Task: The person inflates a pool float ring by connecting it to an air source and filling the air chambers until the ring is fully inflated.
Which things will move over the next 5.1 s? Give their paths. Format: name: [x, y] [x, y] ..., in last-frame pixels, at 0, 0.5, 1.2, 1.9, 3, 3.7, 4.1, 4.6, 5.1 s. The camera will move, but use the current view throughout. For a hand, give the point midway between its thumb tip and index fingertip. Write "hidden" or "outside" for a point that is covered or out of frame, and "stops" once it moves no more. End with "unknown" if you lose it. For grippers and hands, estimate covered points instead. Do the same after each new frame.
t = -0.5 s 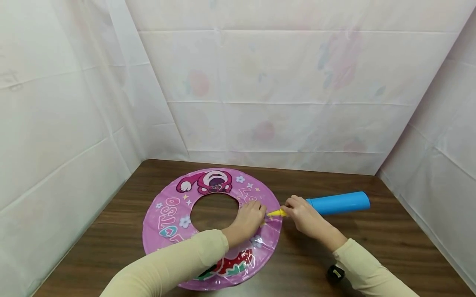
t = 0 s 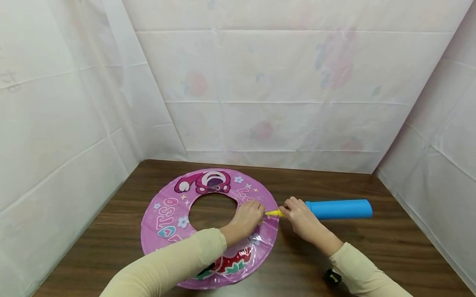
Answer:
blue and yellow hand pump: [324, 210] [323, 215] [323, 217] [320, 214] [321, 218] [322, 219] [318, 222] stops
left hand: [254, 215] [253, 213] [253, 213] [254, 217] [255, 213] [265, 211] [266, 211] [266, 211] [249, 215]
right hand: [276, 214] [276, 216] [275, 215] [272, 216] [271, 215] [273, 214] [288, 216] [312, 226] [312, 225]

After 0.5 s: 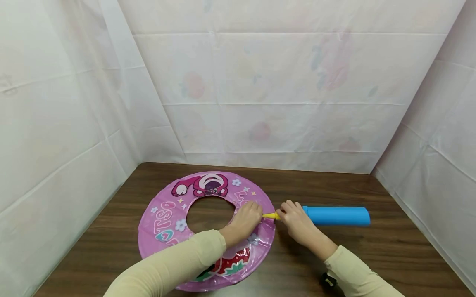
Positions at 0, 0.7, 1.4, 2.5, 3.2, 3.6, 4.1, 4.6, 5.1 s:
left hand: [251, 215] [252, 215] [252, 219] [253, 215] [263, 213] [265, 213] [264, 213] [247, 217] [242, 219]
right hand: [274, 217] [273, 217] [270, 218] [270, 216] [271, 216] [286, 217] [311, 227] stops

